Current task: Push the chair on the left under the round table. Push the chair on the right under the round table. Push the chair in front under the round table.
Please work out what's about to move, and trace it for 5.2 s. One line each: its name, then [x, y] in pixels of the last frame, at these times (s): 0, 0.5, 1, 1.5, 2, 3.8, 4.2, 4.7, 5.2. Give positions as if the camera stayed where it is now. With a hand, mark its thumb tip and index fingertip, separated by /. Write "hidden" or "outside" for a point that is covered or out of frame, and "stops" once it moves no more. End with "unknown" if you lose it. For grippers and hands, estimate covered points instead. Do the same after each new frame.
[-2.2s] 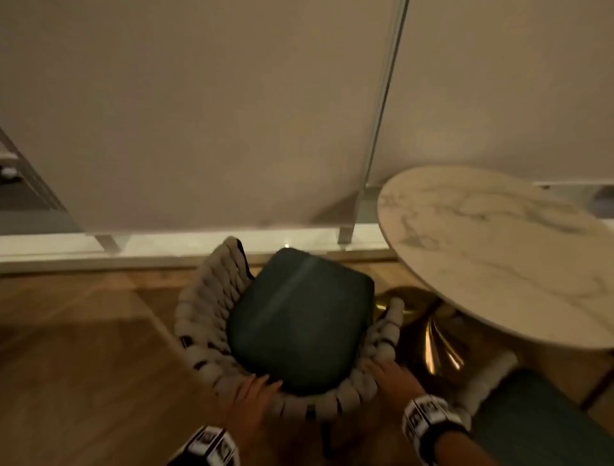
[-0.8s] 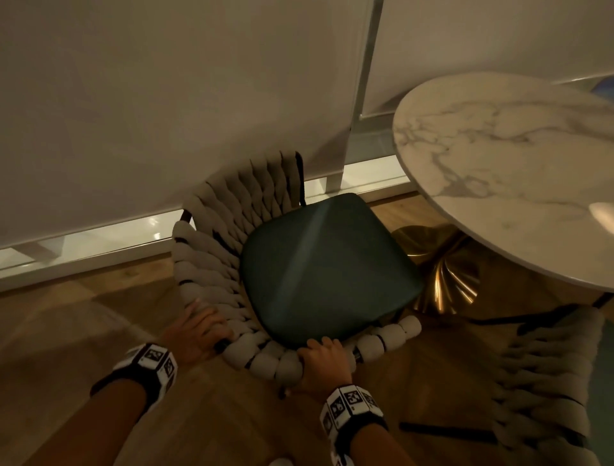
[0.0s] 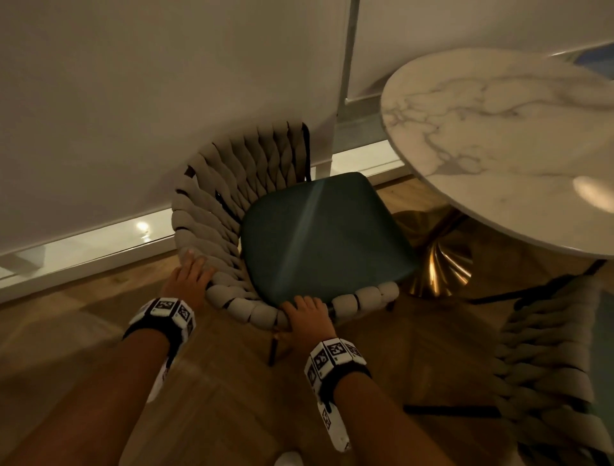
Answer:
woven grey chair with green seat: [566, 375] [566, 375] outside outside outside [588, 312] stops
left hand: [207, 288]/[213, 262] [354, 449]/[347, 392] outside outside outside outside outside outside outside
right hand: [278, 332]/[283, 304] [531, 451]/[539, 390] outside outside outside outside outside outside outside

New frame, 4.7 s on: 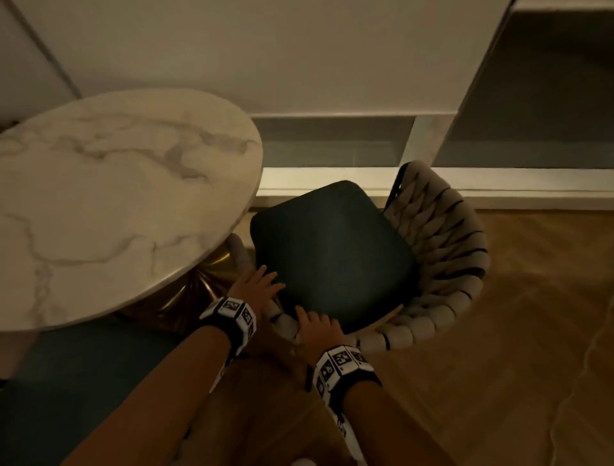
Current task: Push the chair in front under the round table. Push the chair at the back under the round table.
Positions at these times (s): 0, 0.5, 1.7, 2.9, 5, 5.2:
woven grey chair with green seat: [360, 259] [373, 260] [382, 204] [343, 185] [195, 285] [195, 285]
left hand: [262, 306]/[279, 277] [282, 314]/[285, 301] [393, 267]/[382, 245] [324, 246]/[320, 235] outside outside
right hand: [289, 349]/[297, 306] [328, 356]/[315, 322] [435, 269]/[427, 248] [344, 246]/[343, 232] outside outside

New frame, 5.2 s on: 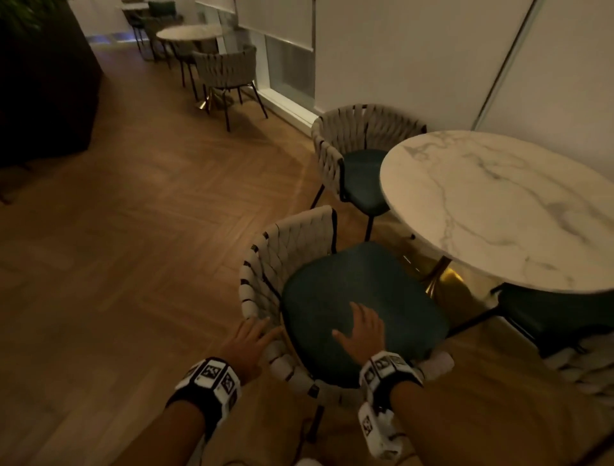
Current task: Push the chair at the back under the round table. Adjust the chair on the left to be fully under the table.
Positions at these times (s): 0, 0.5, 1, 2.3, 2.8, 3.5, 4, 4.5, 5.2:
woven grey chair with green seat: [360, 161] [360, 161] [360, 161] [360, 161] [360, 161] [360, 161] [363, 155] [374, 158] [371, 161]
woven grey chair with green seat: [343, 307] [343, 307] [350, 339] [380, 319] [395, 327] stops
left hand: [249, 409]/[271, 338] [235, 302]/[267, 280] [224, 305]/[248, 296] [273, 306]/[288, 301] unknown
right hand: [333, 328]/[355, 302] [249, 311]/[287, 294] [243, 328]/[278, 313] [306, 336]/[319, 334] unknown

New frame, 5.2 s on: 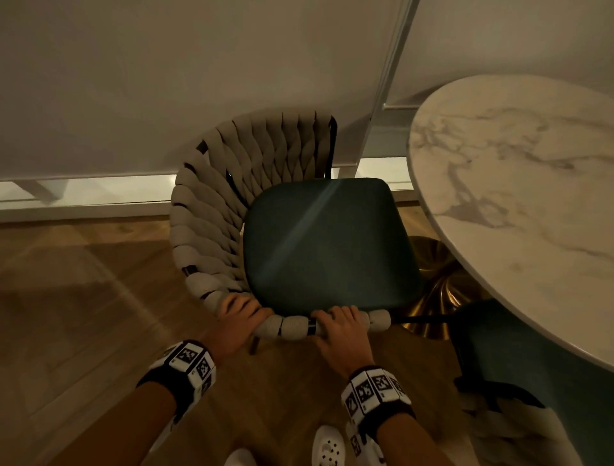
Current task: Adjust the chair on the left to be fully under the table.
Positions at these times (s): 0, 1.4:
left hand: [252, 330]/[269, 314] [255, 320]/[246, 309]
right hand: [312, 342]/[313, 320] [310, 329]/[327, 306]

